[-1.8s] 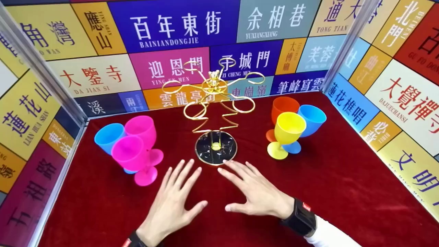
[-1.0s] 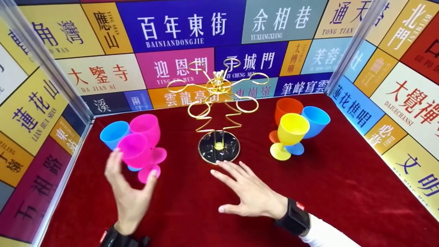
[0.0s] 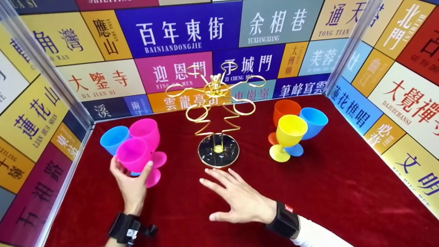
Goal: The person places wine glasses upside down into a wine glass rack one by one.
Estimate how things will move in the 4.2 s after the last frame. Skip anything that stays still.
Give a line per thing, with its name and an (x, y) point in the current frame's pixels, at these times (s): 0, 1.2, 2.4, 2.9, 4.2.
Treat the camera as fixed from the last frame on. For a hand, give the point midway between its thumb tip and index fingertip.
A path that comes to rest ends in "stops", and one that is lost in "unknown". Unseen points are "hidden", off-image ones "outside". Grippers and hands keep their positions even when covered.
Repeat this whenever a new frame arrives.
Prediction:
pink plastic wine glass: (138, 161) (137, 162) (148, 169) (166, 166) (213, 166)
left hand: (138, 155) (140, 154) (150, 160) (169, 156) (216, 156)
right hand: (210, 195) (219, 192) (222, 184) (223, 182) (229, 175)

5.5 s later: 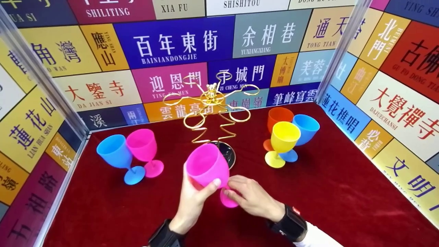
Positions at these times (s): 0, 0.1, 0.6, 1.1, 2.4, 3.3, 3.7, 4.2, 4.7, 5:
pink plastic wine glass: (211, 172) (211, 172) (212, 169) (213, 173) (214, 175) (216, 179) stops
left hand: (213, 164) (212, 164) (199, 163) (189, 164) (201, 171) (217, 177) (220, 179) (220, 180) (216, 181) (214, 181)
right hand: (230, 189) (230, 189) (233, 182) (239, 177) (244, 172) (244, 170) (244, 169) (242, 169) (242, 169) (239, 169)

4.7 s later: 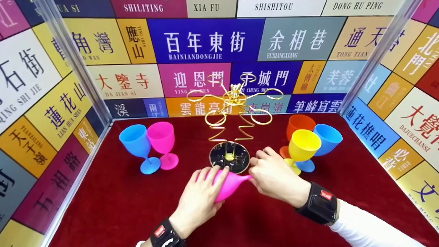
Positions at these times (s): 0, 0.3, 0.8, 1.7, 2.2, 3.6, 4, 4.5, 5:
pink plastic wine glass: (230, 182) (229, 182) (228, 182) (221, 176) (215, 172) (195, 132) (202, 127) (209, 128) (217, 133)
left hand: (230, 181) (228, 181) (228, 180) (224, 175) (222, 172) (204, 134) (211, 129) (217, 129) (224, 132)
right hand: (258, 173) (254, 172) (238, 167) (262, 160) (254, 166) (247, 172) stops

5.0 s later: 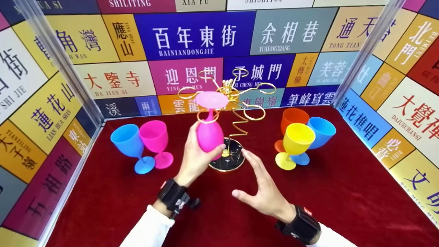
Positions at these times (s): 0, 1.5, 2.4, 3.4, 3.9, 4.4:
pink plastic wine glass: (210, 130) (208, 143) stops
left hand: (217, 129) (215, 144) (234, 184) unknown
right hand: (243, 169) (246, 178) (267, 168) (335, 126) (345, 123) (338, 127)

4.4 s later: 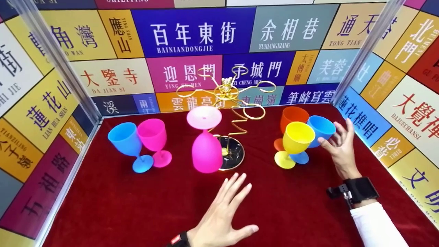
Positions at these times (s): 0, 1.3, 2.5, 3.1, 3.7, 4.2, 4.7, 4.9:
blue plastic wine glass: (318, 133) (324, 137) (333, 147) (304, 148) (283, 155) (264, 163) (250, 171) (246, 173)
right hand: (338, 125) (333, 124) (342, 129) (311, 132) (289, 140) (268, 148) (253, 156) (248, 159)

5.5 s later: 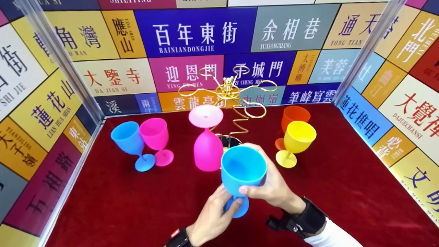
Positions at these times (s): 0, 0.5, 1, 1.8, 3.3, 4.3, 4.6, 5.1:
blue plastic wine glass: (242, 176) (244, 178) (246, 178) (244, 183) (239, 190) (234, 189) stops
left hand: (248, 189) (244, 191) (236, 194) (221, 199) (217, 179) (220, 177) (224, 177) (238, 181)
right hand: (244, 163) (248, 164) (254, 165) (267, 163) (244, 187) (240, 187) stops

